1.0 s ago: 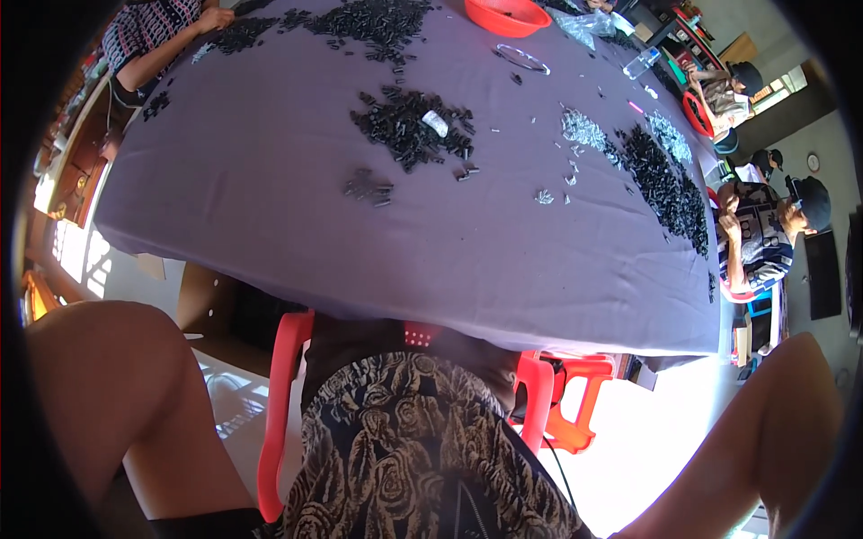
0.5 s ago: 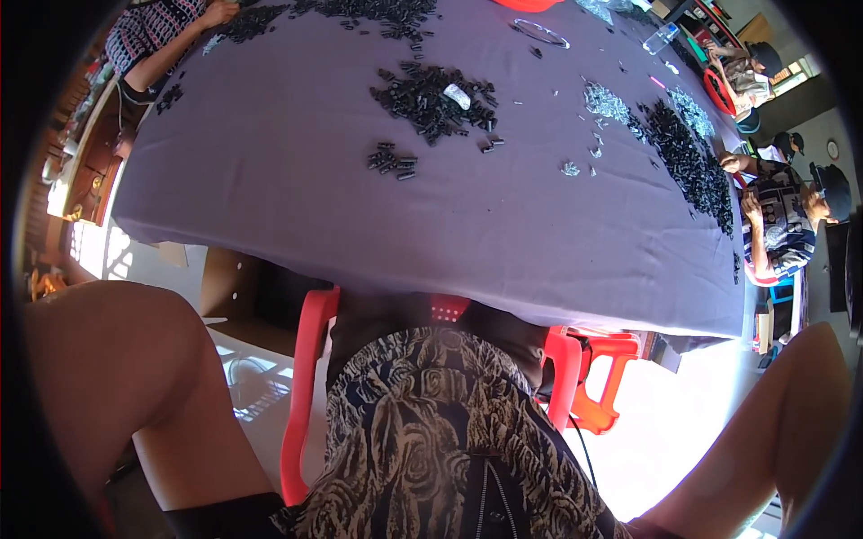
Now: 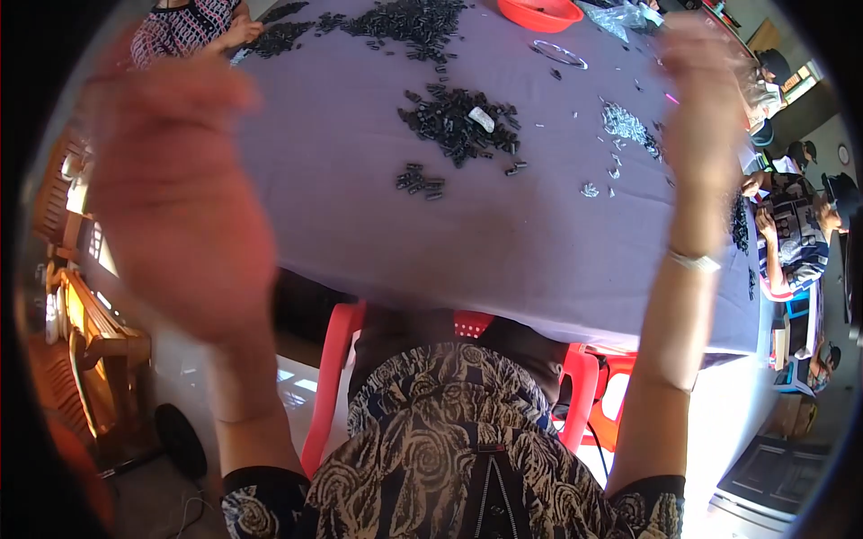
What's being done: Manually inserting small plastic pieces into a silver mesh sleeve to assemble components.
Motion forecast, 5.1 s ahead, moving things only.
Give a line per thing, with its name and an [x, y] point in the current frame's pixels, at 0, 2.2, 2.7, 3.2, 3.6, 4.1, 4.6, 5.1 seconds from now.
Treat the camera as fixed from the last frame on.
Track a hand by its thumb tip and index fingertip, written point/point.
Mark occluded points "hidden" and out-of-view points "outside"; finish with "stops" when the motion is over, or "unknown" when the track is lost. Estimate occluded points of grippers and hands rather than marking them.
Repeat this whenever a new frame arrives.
silver mesh sleeve: [483, 120] [511, 191] [491, 169] [515, 177] [534, 184] [558, 194] [551, 227] [528, 242]
left hand: [250, 123]/[276, 91] [520, 225]/[563, 190] [507, 204]/[533, 159] [523, 204]/[571, 150] [550, 222]/[601, 183] [513, 228]/[528, 204] [537, 221]/[546, 205] [530, 231]/[536, 192]
right hand: [613, 79]/[605, 60] [511, 194]/[508, 165] [512, 173]/[515, 165] [517, 175]/[528, 160] [509, 192]/[519, 176] [573, 163]/[496, 165] [550, 204]/[492, 171] [510, 223]/[498, 179]

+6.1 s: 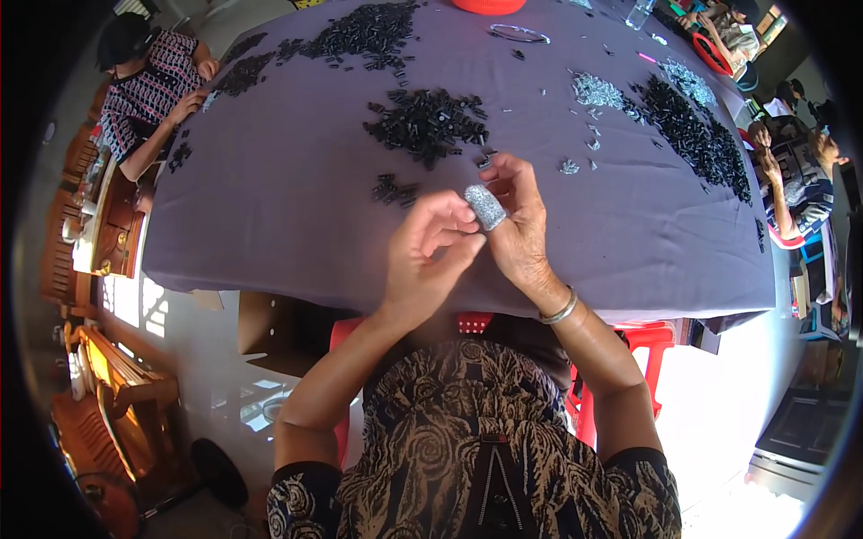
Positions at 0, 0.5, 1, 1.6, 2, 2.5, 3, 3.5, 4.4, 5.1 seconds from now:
silver mesh sleeve: [485, 208] [482, 206] [471, 213] [471, 216] [485, 220] [486, 241] [471, 244] [488, 183] [433, 149] [466, 199]
small bunch of black plastic pieces: [394, 191] [394, 191] [394, 191] [394, 191] [394, 191] [394, 191] [394, 191] [410, 183] hidden hidden
handful of black plastic pieces: hidden hidden hidden hidden hidden hidden hidden hidden [436, 122] [463, 152]
left hand: [474, 235]/[467, 209] [475, 225]/[473, 217] [472, 233]/[470, 229] [471, 254]/[465, 241] [438, 232]/[430, 225] [382, 209]/[359, 183] [395, 215]/[373, 175] [424, 194]/[415, 161] [344, 186]/[343, 180] [349, 181]/[348, 175]
right hand: [469, 196]/[494, 163] [477, 204]/[494, 174] [469, 205]/[484, 183] [464, 208]/[463, 203] [471, 207]/[467, 213] [466, 233]/[472, 219] [461, 238]/[460, 224] [476, 177]/[476, 160] [436, 141]/[427, 122] [462, 192]/[453, 168]

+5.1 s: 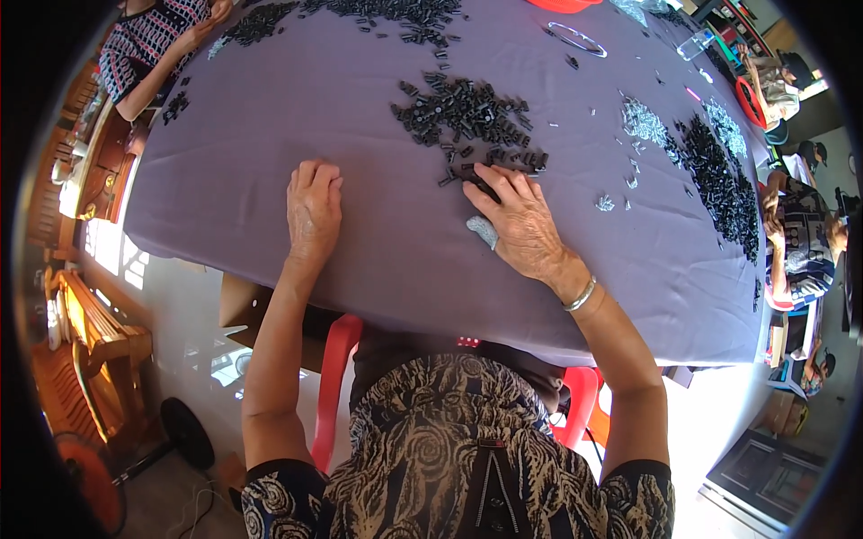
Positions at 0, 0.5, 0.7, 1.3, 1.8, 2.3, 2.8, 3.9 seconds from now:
silver mesh sleeve: [483, 232] [558, 215] [514, 224] [566, 192] [568, 188] [570, 188] [667, 193] [595, 199]
handful of black plastic pieces: [491, 168] [498, 188] [495, 198] [502, 187] [515, 194] stops
left hand: [335, 179]/[334, 172] [428, 188]/[440, 170] [472, 200]/[494, 181] [430, 186]/[447, 181] [472, 208]/[495, 185] [454, 198]/[461, 180] [442, 191]/[452, 172] [450, 200]/[454, 180]
right hand: [479, 221]/[473, 189] [548, 206]/[546, 191] [529, 217]/[509, 193] [559, 182]/[561, 169] [561, 178]/[563, 169] [564, 178]/[567, 174] [662, 184]/[664, 183] [597, 195]/[601, 190]

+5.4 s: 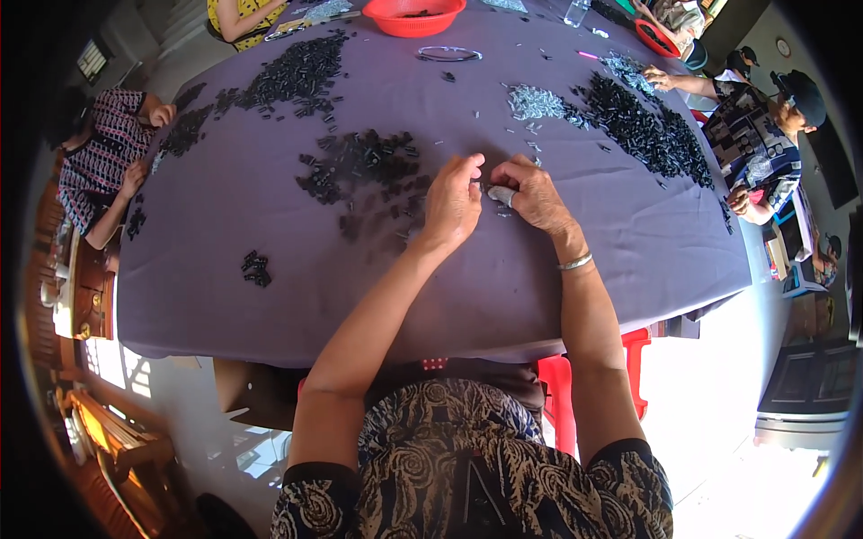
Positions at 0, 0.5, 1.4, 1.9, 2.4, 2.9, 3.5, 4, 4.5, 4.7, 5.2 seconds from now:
silver mesh sleeve: [502, 195] [508, 191] [509, 182] [513, 184] [521, 178] [509, 192] [510, 181] [507, 173] [507, 177] [511, 178] [509, 195]
bunch of tiny clear plastic pieces: [500, 209] [494, 197] [494, 197] [494, 197] [494, 197] [494, 197] [494, 197] [494, 197] [494, 197] [494, 197] [487, 187]
left hand: [467, 185]/[480, 159] [482, 189]/[485, 159] [489, 183]/[486, 151] [480, 179]/[477, 153] [467, 186]/[476, 160] [467, 177]/[478, 154] [491, 182]/[492, 151] [487, 172]/[483, 146] [482, 169]/[480, 145] [477, 178]/[482, 155] [468, 175]/[471, 151]
right hand: [494, 190]/[496, 182] [499, 185]/[497, 183] [498, 173]/[498, 188] [503, 177]/[501, 176] [514, 172]/[515, 166] [509, 187]/[506, 180] [500, 177]/[499, 176] [497, 163]/[495, 182] [497, 171]/[497, 171] [504, 173]/[504, 168] [502, 193]/[503, 187]

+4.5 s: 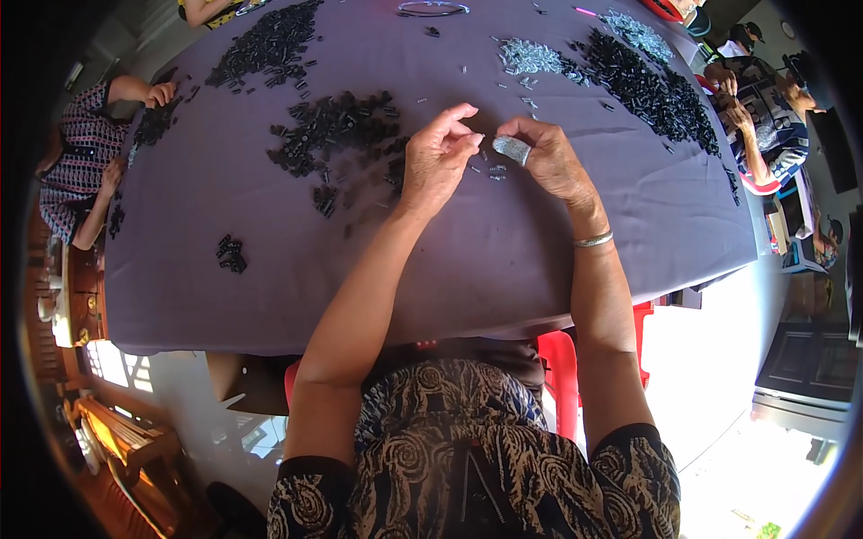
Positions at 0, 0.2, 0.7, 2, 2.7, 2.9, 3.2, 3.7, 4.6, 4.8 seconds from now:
silver mesh sleeve: [511, 150] [516, 150] [513, 170] [505, 145] [525, 148] [513, 141] [520, 132] [489, 141] [590, 105] [600, 106]
bunch of tiny clear plastic pieces: [495, 171] [495, 171] [492, 168] [483, 157] stops
left hand: [482, 141]/[479, 113] [477, 151]/[482, 124] [465, 147]/[469, 120] [483, 136]/[473, 110] [465, 152]/[466, 123] [441, 121]/[436, 101] [401, 102]/[391, 85] [393, 101]/[381, 86] [318, 196]/[311, 176] [319, 226]/[311, 207]
right hand: [500, 143]/[500, 143] [507, 145]/[507, 139] [505, 167]/[507, 160] [492, 138]/[493, 149] [524, 146]/[523, 139] [508, 136]/[506, 128] [513, 127]/[510, 117] [487, 133]/[488, 123] [591, 97]/[573, 103] [600, 97]/[579, 101]

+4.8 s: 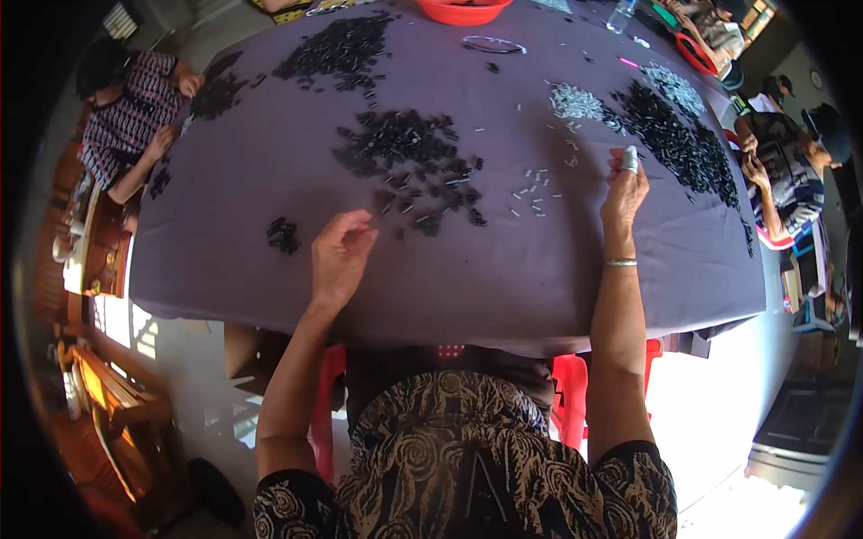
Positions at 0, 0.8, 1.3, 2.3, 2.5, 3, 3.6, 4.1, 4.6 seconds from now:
silver mesh sleeve: [630, 159] [605, 151] [427, 156] [532, 164] [585, 161] [569, 199] [493, 237] [494, 244] [479, 250]
left hand: [370, 232]/[366, 214] [358, 229]/[342, 206] [361, 228]/[348, 208] [367, 233]/[362, 215] [362, 236]/[356, 217] [366, 237]/[359, 217] [368, 236]/[359, 218] [431, 237]/[434, 217] [454, 243]/[455, 225]
right hand: [630, 150]/[612, 153] [600, 140]/[595, 142] [423, 154]/[416, 142] [518, 154]/[517, 149] [575, 155]/[575, 151] [559, 193]/[558, 188] [486, 230]/[486, 220] [476, 235]/[480, 224] [469, 239]/[464, 224]

